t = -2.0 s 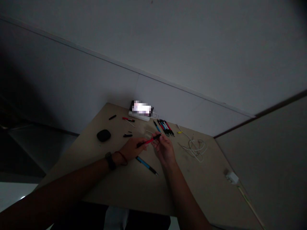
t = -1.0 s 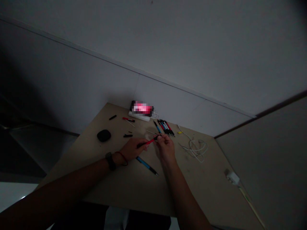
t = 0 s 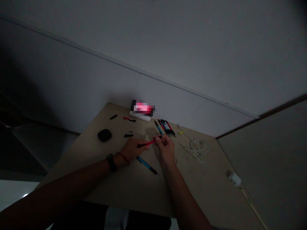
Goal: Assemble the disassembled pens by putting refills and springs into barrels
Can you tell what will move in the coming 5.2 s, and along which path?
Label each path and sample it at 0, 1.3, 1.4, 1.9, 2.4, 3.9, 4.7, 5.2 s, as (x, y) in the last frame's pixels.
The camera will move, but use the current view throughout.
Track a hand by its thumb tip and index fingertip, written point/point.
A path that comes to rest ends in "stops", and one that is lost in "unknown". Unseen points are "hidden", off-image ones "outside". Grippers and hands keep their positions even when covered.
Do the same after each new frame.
red pen with black grip: (150, 142) (156, 146) (157, 146) (157, 147) (157, 147) (158, 148) (155, 151) (155, 151)
short black pen part: (129, 135) hidden hidden (136, 138) (136, 145) (136, 145) hidden hidden
left hand: (149, 148)/(150, 148) (132, 135)/(138, 135) (133, 135)/(139, 136) (136, 136)/(140, 136) (131, 134)/(135, 134) (133, 134)/(140, 132) (146, 141)/(144, 136) (148, 142)/(145, 137)
right hand: (156, 137)/(158, 142) (160, 134)/(156, 137) (159, 134)/(156, 136) (159, 135)/(155, 136) (158, 135)/(155, 137) (162, 139)/(158, 141) (147, 144)/(147, 140) (145, 144)/(145, 143)

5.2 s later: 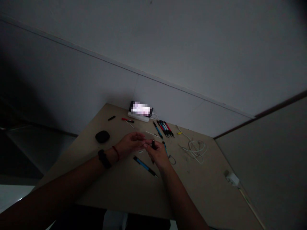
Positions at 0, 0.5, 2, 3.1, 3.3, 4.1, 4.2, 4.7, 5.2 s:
red pen with black grip: (153, 152) (154, 149) (151, 143) stops
left hand: (146, 143)/(143, 138) (150, 152)/(148, 147) (146, 149)/(148, 148) (146, 147)/(148, 148) (147, 149)/(148, 153) (148, 149)/(148, 151) (148, 150)/(149, 151) (148, 148)/(148, 151) (148, 150)/(147, 154)
right hand: (144, 145)/(143, 144) (152, 141)/(150, 140) (168, 135)/(166, 136) (163, 137)/(162, 135) (164, 138)/(162, 136) (162, 138)/(163, 139) (162, 138)/(163, 135) (163, 137)/(161, 135) (164, 137)/(162, 137)

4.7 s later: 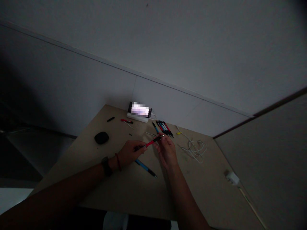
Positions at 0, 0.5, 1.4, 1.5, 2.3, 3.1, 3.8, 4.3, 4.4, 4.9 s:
red pen with black grip: (149, 144) (150, 145) (149, 145) (149, 145) (144, 141) (146, 141) (142, 138) stops
left hand: (147, 149)/(147, 152) (147, 150)/(146, 155) (147, 151)/(145, 155) (147, 151)/(145, 155) (143, 139)/(140, 146) (144, 140)/(142, 145) (142, 134)/(138, 141) stops
right hand: (162, 137)/(160, 135) (163, 137)/(161, 138) (162, 137)/(160, 136) (162, 137)/(160, 137) (159, 138)/(155, 146) (159, 136)/(155, 147) (155, 138)/(153, 149) (153, 138)/(154, 150) (153, 138)/(154, 150) (152, 139)/(155, 153)

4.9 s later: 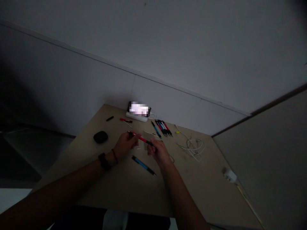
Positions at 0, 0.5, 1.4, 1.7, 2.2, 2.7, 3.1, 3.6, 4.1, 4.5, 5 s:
red pen with black grip: (142, 139) (142, 139) (141, 138) (140, 137) (140, 136) (141, 136) (144, 131) (155, 139) (155, 141) (155, 138) (165, 130)
left hand: (141, 135)/(139, 141) (141, 134)/(139, 140) (140, 133)/(137, 141) (139, 130)/(135, 141) (139, 130)/(135, 141) (139, 132)/(137, 136) (138, 131)/(136, 134) (144, 140)/(146, 138) (145, 144)/(145, 142) (143, 139)/(143, 139) (150, 167)/(149, 160)
right hand: (151, 138)/(154, 152) (151, 138)/(153, 151) (150, 138)/(150, 151) (149, 137)/(147, 149) (150, 137)/(147, 147) (152, 137)/(150, 149) (155, 134)/(152, 138) (165, 132)/(162, 135) (162, 132)/(159, 136) (161, 133)/(158, 135) (169, 133)/(169, 134)

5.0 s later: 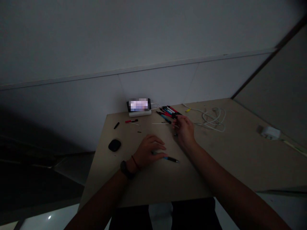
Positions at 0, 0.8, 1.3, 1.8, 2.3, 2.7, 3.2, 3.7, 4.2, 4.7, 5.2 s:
blue pen with black grip: (166, 157) (167, 156) (162, 144) (162, 142) (157, 135) (153, 133) (153, 133) (158, 134) (161, 131) (167, 135) (164, 134)
left hand: (168, 157)/(165, 151) (166, 158)/(166, 155) (162, 146)/(163, 145) (160, 144)/(161, 145) (155, 138)/(156, 138) (151, 134)/(153, 135) (151, 134)/(153, 135) (155, 137)/(157, 137) (158, 140)/(158, 131) (165, 150)/(166, 142) (163, 149)/(166, 144)
right hand: (177, 117)/(177, 117) (174, 119)/(179, 114) (169, 119)/(169, 119) (166, 120)/(165, 122) (165, 122)/(163, 123) (164, 122)/(161, 124) (160, 131)/(155, 128) (161, 127)/(157, 127) (171, 116)/(166, 123) (171, 117)/(168, 124) (164, 121)/(164, 125)

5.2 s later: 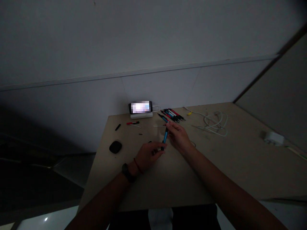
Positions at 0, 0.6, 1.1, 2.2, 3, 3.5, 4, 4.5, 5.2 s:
blue pen with black grip: (166, 137) (171, 125) (164, 125) (148, 132) stops
blue pen barrel: hidden hidden hidden (180, 136) (177, 129) (176, 127) (161, 133) (159, 138) (163, 160)
left hand: (164, 153)/(167, 147) (168, 161)/(171, 162) (171, 169)/(172, 170) (167, 161)/(168, 162) (164, 152)/(164, 154) (164, 153)/(165, 154) (163, 149)/(164, 151) (161, 148)/(162, 140) (172, 163)/(170, 164)
right hand: (166, 124)/(165, 128) (181, 117)/(181, 122) (172, 120)/(173, 123) (155, 143)/(151, 138) (174, 131)/(177, 127) (178, 130)/(175, 127) (166, 128)/(167, 123) (161, 131)/(163, 129) (170, 129)/(170, 127)

